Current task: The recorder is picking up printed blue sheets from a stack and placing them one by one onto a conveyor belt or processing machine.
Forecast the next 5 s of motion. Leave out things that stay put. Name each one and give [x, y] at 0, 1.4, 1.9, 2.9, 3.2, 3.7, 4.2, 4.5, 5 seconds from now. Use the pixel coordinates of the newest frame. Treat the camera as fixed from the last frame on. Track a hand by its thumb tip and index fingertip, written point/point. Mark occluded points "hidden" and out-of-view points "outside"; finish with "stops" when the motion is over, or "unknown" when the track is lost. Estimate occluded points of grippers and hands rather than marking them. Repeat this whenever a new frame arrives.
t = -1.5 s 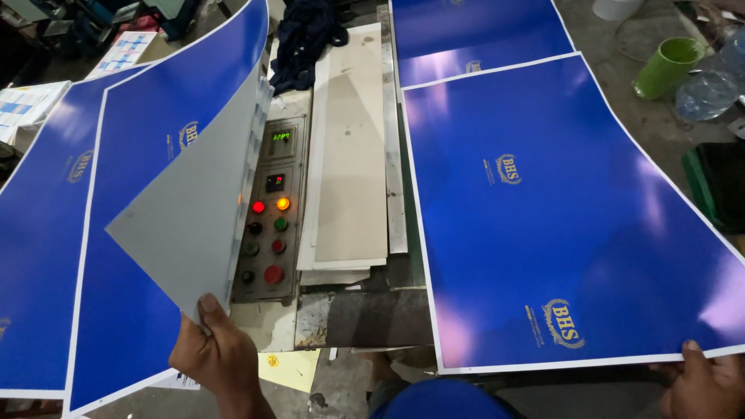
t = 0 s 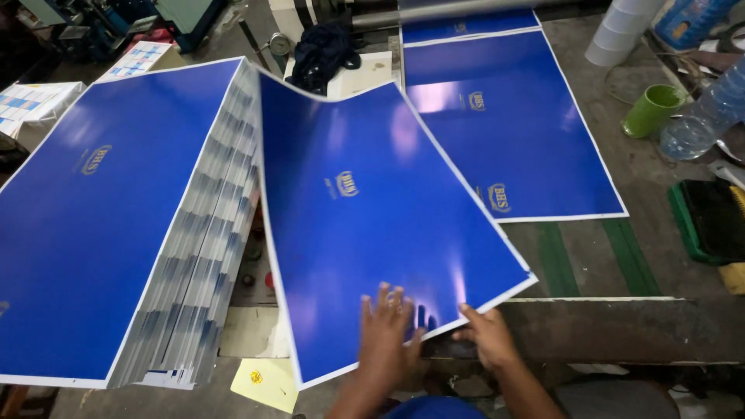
blue printed sheet: [378, 221] [559, 237] [551, 235] [447, 51] stops
blue printed sheet: [105, 209] [108, 179] [170, 227] [214, 232] [310, 220] [459, 219] [495, 234] [509, 226] [501, 213]
left hand: [415, 328]/[401, 292] [150, 368]/[140, 375] [279, 295]/[275, 297] [394, 288]/[389, 277] [457, 306]/[447, 285] [155, 348]/[153, 338] [159, 363]/[148, 361] [132, 361]/[116, 353] [55, 326]/[57, 337]
right hand: [463, 307]/[458, 303] [691, 365]/[701, 351] [646, 365]/[654, 342] [443, 328]/[441, 295] [445, 326]/[437, 318] [558, 320]/[551, 312] [605, 345]/[603, 328] [636, 316]/[630, 308] [611, 327]/[609, 318]

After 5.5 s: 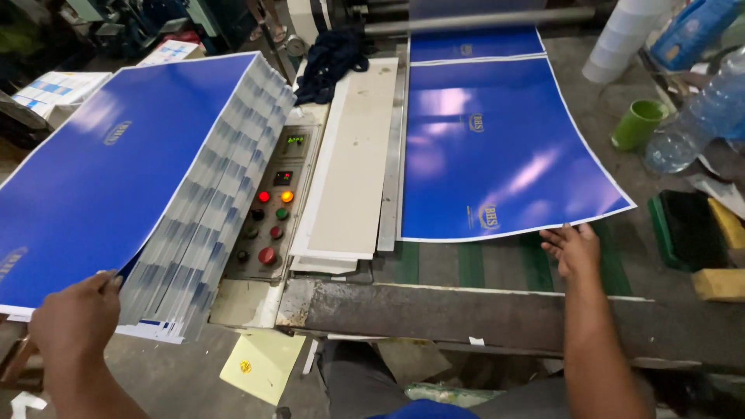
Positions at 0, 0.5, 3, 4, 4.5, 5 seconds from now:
blue printed sheet: [495, 151] [487, 112] [487, 112] hidden hidden hidden
blue printed sheet: [116, 175] [118, 189] [470, 70] stops
blue printed sheet: hidden [224, 63] [140, 151] [455, 215] [492, 220] [528, 225]
blue printed sheet: hidden hidden [73, 295] [73, 295] [73, 191] [146, 215]
left hand: [109, 283]/[103, 281] [207, 244]/[208, 250] [182, 213]/[184, 215] [222, 226]/[217, 221] [98, 275]/[92, 275] [235, 254]/[229, 263]
right hand: [565, 223]/[562, 216] [481, 278]/[478, 264] [519, 272]/[525, 257] [560, 332]/[559, 310] unknown

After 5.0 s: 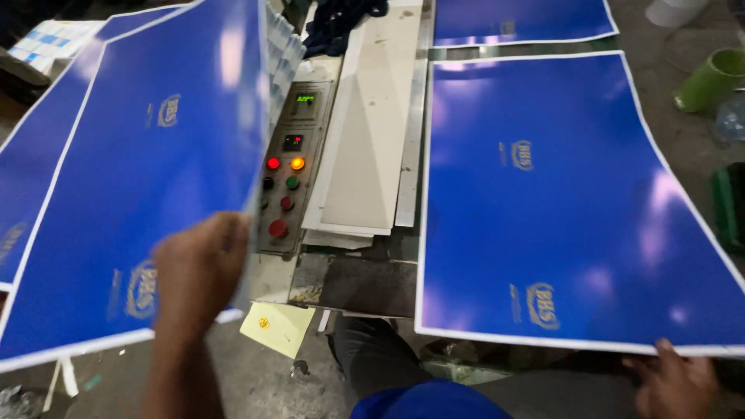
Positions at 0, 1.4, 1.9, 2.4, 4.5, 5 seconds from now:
blue printed sheet: [559, 204] [579, 53] [579, 53] [579, 53] hidden hidden
blue printed sheet: [145, 180] [474, 235] [571, 218] [585, 225] outside outside
blue printed sheet: [29, 175] [29, 175] [29, 175] [141, 102] hidden hidden
blue printed sheet: hidden hidden hidden [131, 194] [131, 194] [95, 122]
left hand: [245, 222]/[239, 232] [333, 235]/[328, 206] [129, 280]/[86, 292] [144, 234]/[132, 247] [167, 227]/[124, 234] [101, 240]/[98, 258]
right hand: [663, 342]/[671, 327] [561, 321]/[561, 300] [668, 342]/[681, 318] [669, 355]/[678, 340] unknown

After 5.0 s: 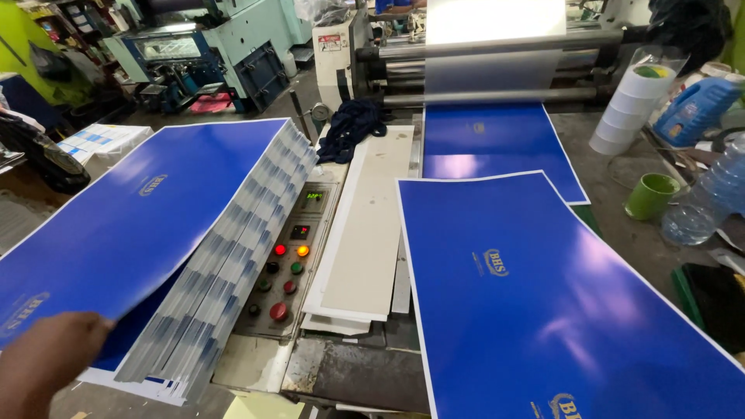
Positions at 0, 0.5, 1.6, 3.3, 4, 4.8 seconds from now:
blue printed sheet: hidden [563, 332] [473, 142] stops
blue printed sheet: [140, 221] [158, 219] [177, 241] [562, 321] [515, 244] [483, 175]
blue printed sheet: hidden hidden [54, 255] [205, 263] [220, 258] [386, 292]
left hand: [109, 328]/[100, 347] [129, 299]/[103, 329] [261, 291]/[269, 291] [278, 335]/[271, 341] [311, 328]/[308, 323] [491, 392]/[487, 371]

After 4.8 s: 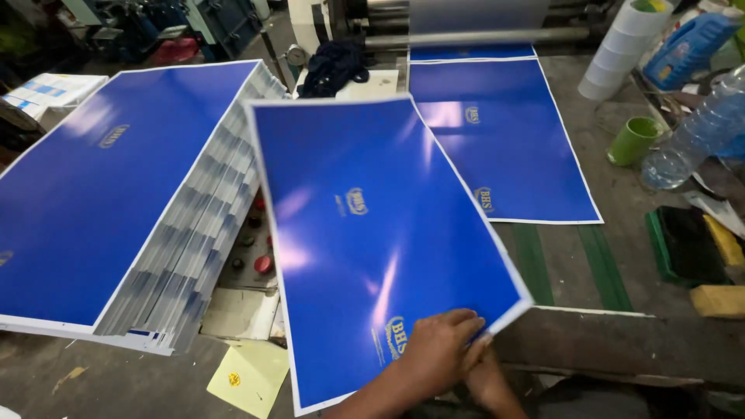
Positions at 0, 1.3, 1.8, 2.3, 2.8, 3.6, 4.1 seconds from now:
blue printed sheet: [378, 244] [546, 267] [517, 233] [498, 177] [464, 76] stops
blue printed sheet: [111, 180] hidden [223, 196] [227, 199] [325, 226] [512, 255] hidden
blue printed sheet: hidden [103, 166] [103, 166] [103, 166] [103, 166] [103, 166] [122, 147]
right hand: [460, 351]/[462, 345] [645, 401]/[645, 373] [581, 358]/[581, 349] [546, 285]/[544, 277] [448, 358]/[446, 340] [662, 346]/[660, 325] unknown

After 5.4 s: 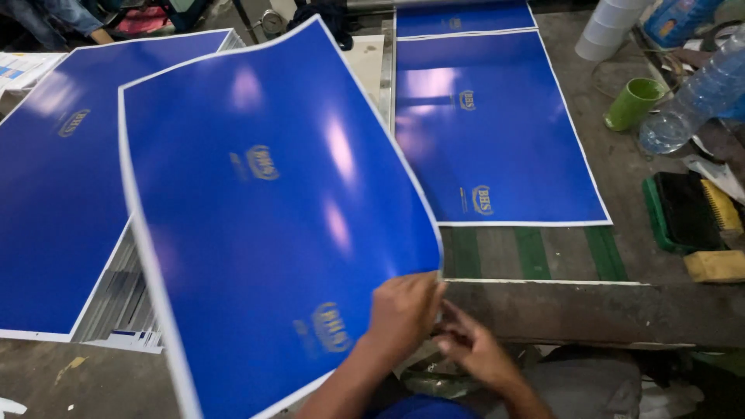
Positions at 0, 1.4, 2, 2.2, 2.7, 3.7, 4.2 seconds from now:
blue printed sheet: [279, 221] [537, 241] [514, 206] [501, 185] [469, 42] stops
blue printed sheet: [64, 175] [67, 144] [184, 221] [213, 228] [322, 233] [482, 228] [540, 226]
blue printed sheet: hidden [24, 187] [24, 187] [24, 187] [24, 187] [24, 187] [28, 133]
left hand: [443, 289]/[437, 278] [5, 279]/[0, 289] [322, 271]/[318, 270] [358, 279]/[351, 270] [441, 282]/[436, 272] [94, 305]/[67, 339] [23, 285]/[19, 306]
right hand: [447, 337]/[446, 303] [678, 354]/[680, 339] [595, 319]/[597, 310] [581, 284]/[578, 278] [446, 338]/[446, 307] unknown

